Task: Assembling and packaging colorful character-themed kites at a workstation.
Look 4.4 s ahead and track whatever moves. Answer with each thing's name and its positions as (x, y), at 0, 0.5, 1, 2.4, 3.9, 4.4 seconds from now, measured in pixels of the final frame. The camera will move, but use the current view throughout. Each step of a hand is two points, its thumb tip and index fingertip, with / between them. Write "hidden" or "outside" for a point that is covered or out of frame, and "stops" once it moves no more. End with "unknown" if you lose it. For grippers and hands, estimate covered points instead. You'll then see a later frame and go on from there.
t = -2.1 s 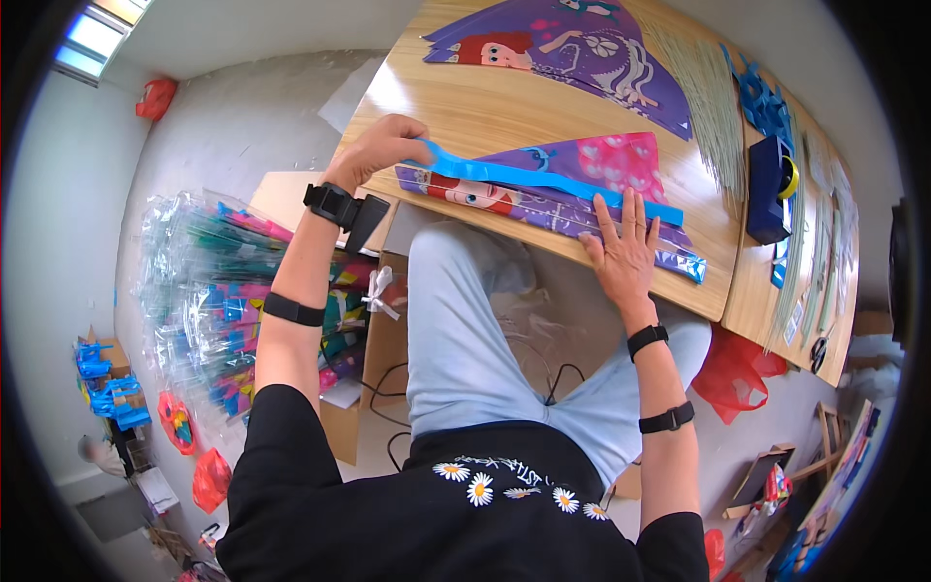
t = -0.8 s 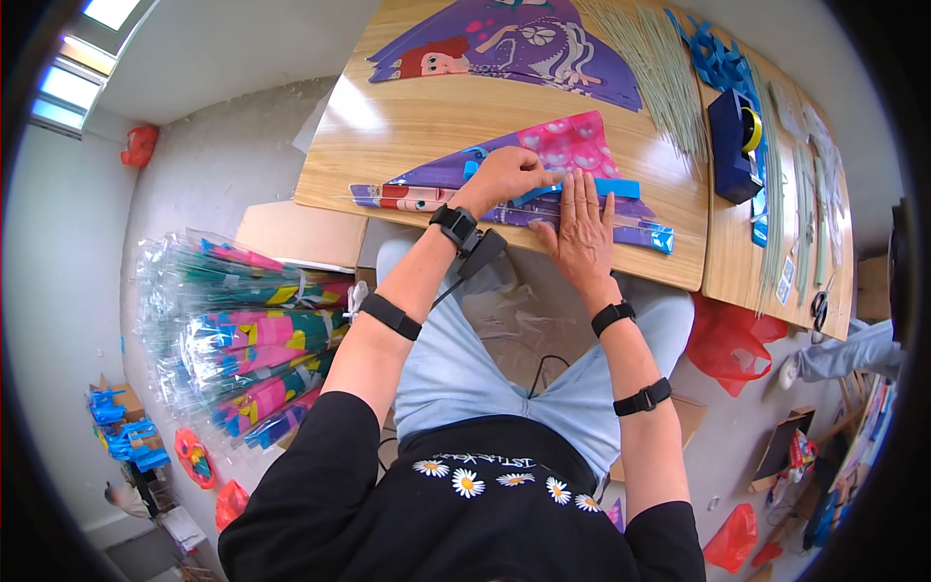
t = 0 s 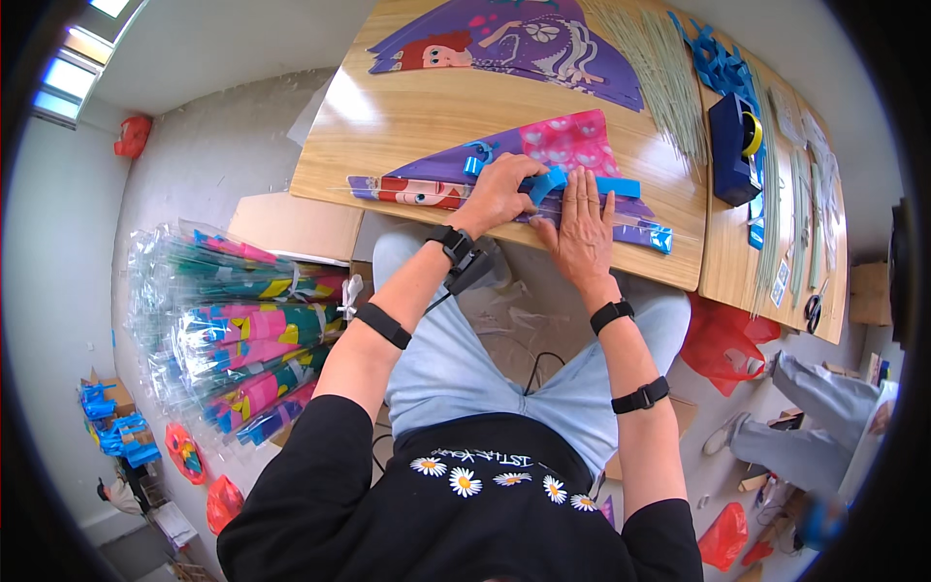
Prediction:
blue ribbon tail: (553, 180) (560, 178) (575, 180) (572, 180) (572, 183) (563, 182)

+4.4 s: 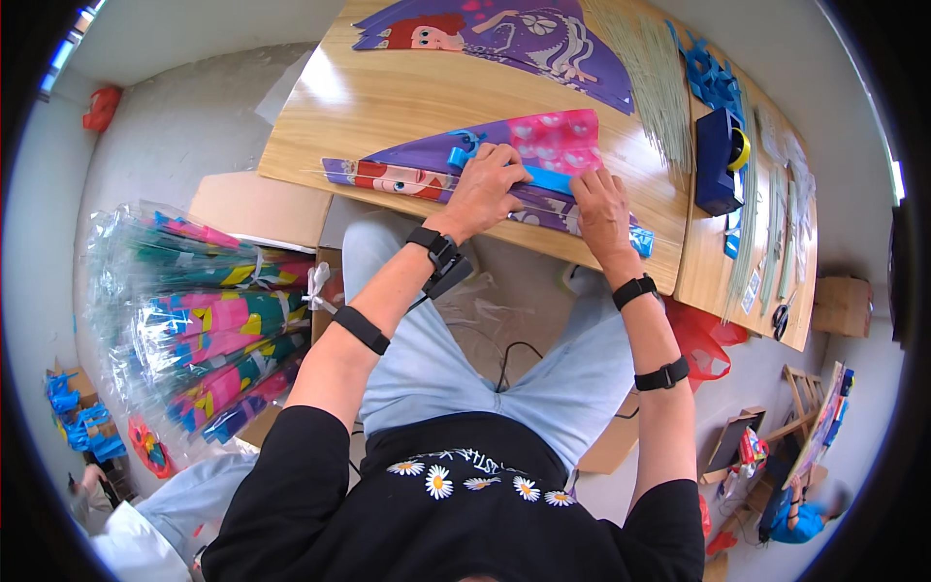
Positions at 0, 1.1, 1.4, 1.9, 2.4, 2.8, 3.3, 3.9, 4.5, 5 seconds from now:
purple princess kite: (516, 175) (501, 168) (502, 172) (510, 168) (508, 159) (507, 156) (497, 156) (507, 155) (495, 155) (489, 156)
left hand: (516, 206)/(527, 180) (484, 200)/(483, 178) (476, 199)/(478, 175) (467, 199)/(465, 184) (465, 179)/(464, 172) (469, 160)/(466, 156) (469, 168)/(468, 158) (498, 221)/(509, 172) (501, 218)/(512, 171) (354, 158)/(351, 156)
right hand: (586, 194)/(581, 184) (545, 237)/(571, 189) (544, 237)/(570, 189) (550, 225)/(567, 187) (575, 204)/(574, 194) (571, 189)/(577, 186) (564, 182)/(577, 172) (563, 179)/(576, 174) (531, 217)/(545, 167) (531, 219)/(549, 167)

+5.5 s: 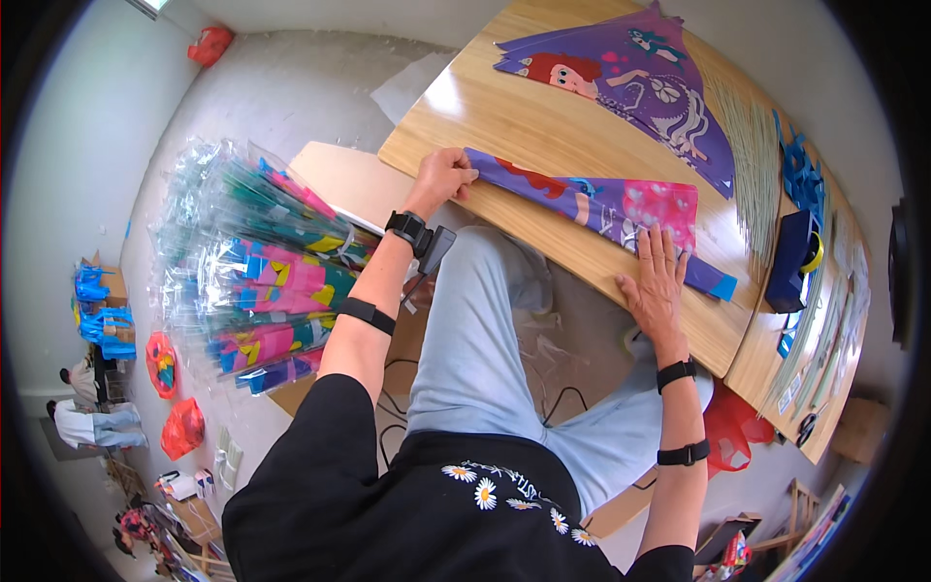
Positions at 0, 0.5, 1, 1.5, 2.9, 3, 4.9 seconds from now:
purple princess kite: (605, 210) (597, 207) (594, 230) (600, 235) (607, 214) (602, 214) (586, 211)
left hand: (475, 172)/(468, 176) (538, 232)/(537, 180) (513, 237)/(519, 195) (561, 258)/(572, 229) (598, 253)/(613, 219) (604, 265)/(621, 228) (593, 275)/(609, 243)
right hand: (621, 276)/(647, 232) (622, 274)/(647, 232) (601, 300)/(626, 256) (616, 302)/(635, 260) (655, 242)/(670, 247) (656, 243)/(670, 248) (644, 247)/(668, 216)

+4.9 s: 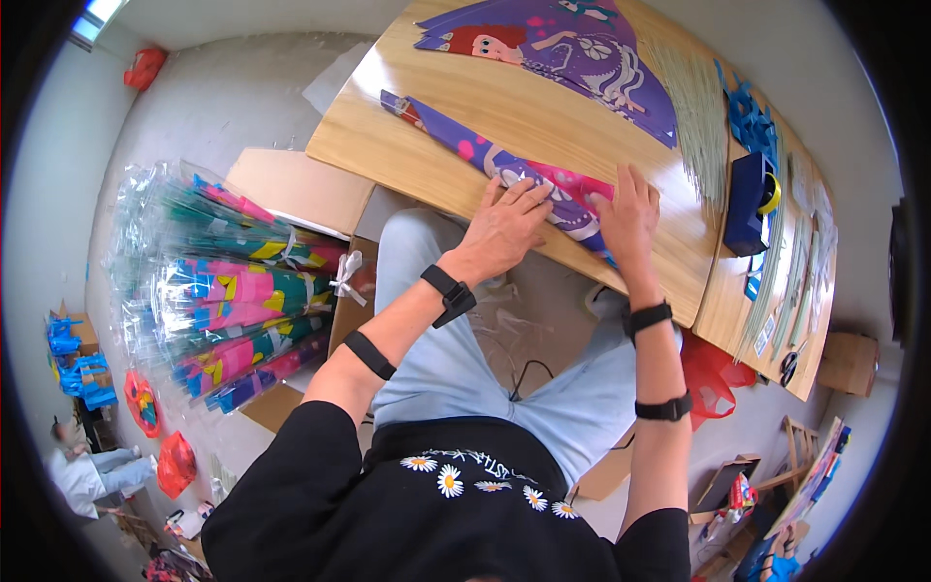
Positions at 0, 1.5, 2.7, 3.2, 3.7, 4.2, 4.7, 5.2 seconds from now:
purple princess kite: (521, 178) (519, 185) (552, 210) (564, 212) (555, 210) (552, 210) (529, 203) (530, 201)
clear plastic sleeve: hidden hidden hidden (355, 268) (373, 277) (357, 273) (320, 281) (323, 305)
left hand: (537, 241)/(548, 206) (547, 254)/(560, 229) (395, 253)/(397, 246) (381, 289)/(379, 285) (358, 285)/(357, 278) (345, 284)/(343, 281) (308, 300)/(308, 303) (288, 302)/(291, 306)
right hand: (587, 206)/(608, 172) (572, 245)/(577, 222) (600, 260)/(599, 261) (610, 269)/(608, 270) (602, 270)/(600, 270) (603, 274)/(601, 275) (589, 267)/(587, 269) (591, 269)/(588, 269)

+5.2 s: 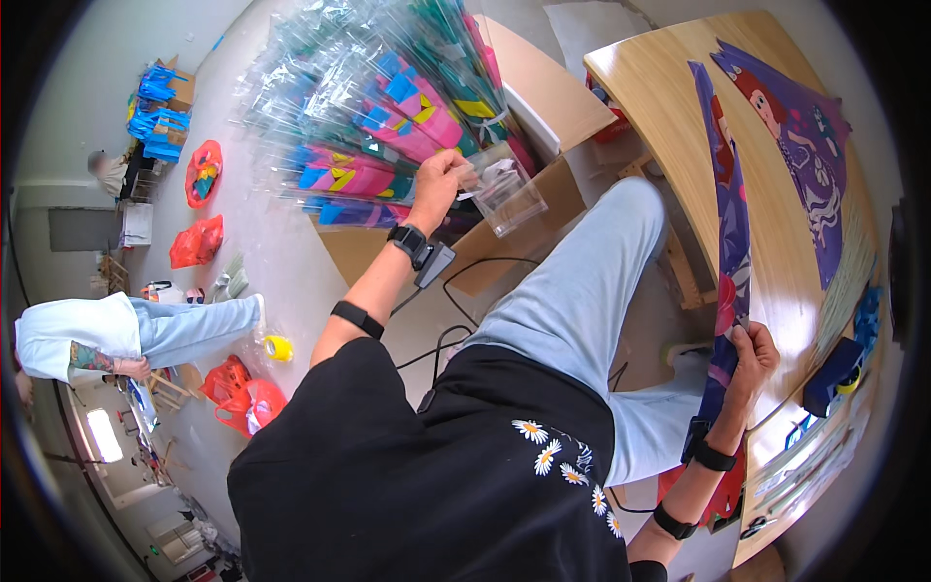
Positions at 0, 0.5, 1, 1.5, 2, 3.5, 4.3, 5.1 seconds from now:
purple princess kite: (733, 244) (737, 241) (771, 266) (783, 377) (755, 399) (678, 434) (671, 434) (662, 441)
clear plastic sleeve: (502, 192) (479, 98) (536, 25) (828, 110) (794, 182) (792, 201) (785, 215) (779, 226)
left hand: (470, 166)/(469, 171) (438, 79)/(442, 88) outside (852, 178)/(854, 182) (756, 194)/(757, 194) (746, 273)/(754, 263) (753, 280)/(752, 278) (754, 283)/(753, 281)
right hand: (737, 329)/(735, 329) (740, 328)/(738, 328) (762, 356)/(762, 355) (744, 448)/(744, 448) (719, 457)/(719, 459) (647, 501)/(646, 500) (640, 503)/(638, 503) (630, 507)/(631, 505)

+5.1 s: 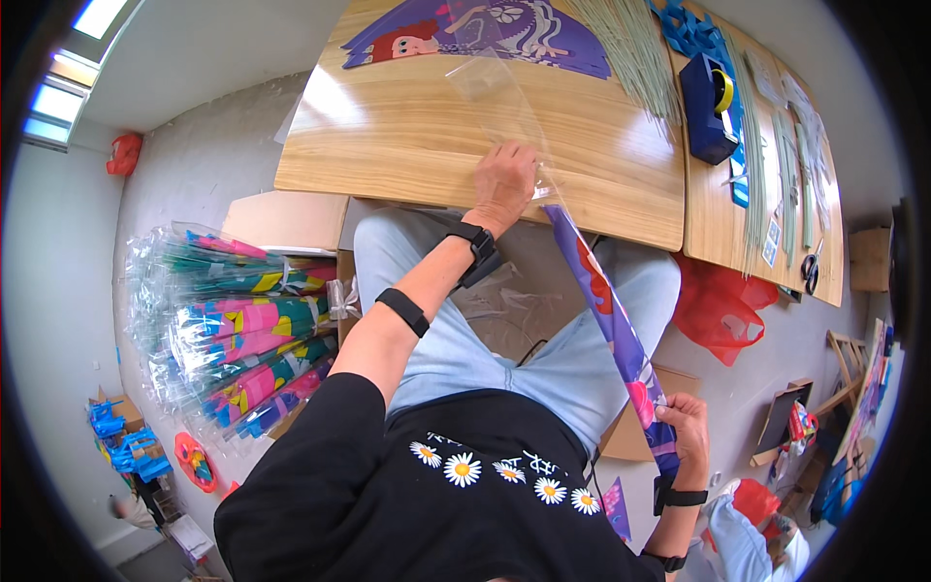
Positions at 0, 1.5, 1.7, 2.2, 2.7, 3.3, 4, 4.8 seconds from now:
purple princess kite: (624, 340) (629, 348) (644, 348) (642, 355) (634, 341) (621, 330) (583, 275) (553, 255)
clear plastic sleeve: (498, 102) (513, 117) (514, 120) (514, 122) (518, 122) (517, 143) (537, 192) (517, 184)
left hand: (534, 162)/(531, 162) (540, 179)/(537, 177) (542, 179)/(538, 179) (544, 181)/(540, 180) (545, 188)/(544, 186) (572, 216)/(568, 216) (582, 310)/(579, 300) (557, 234)/(553, 223)
right hand: (659, 411)/(657, 410) (666, 419)/(664, 419) (678, 430)/(676, 429) (678, 429)/(675, 428) (670, 416)/(667, 415) (656, 396)/(653, 394) (623, 347)/(623, 337) (607, 353)/(622, 321)

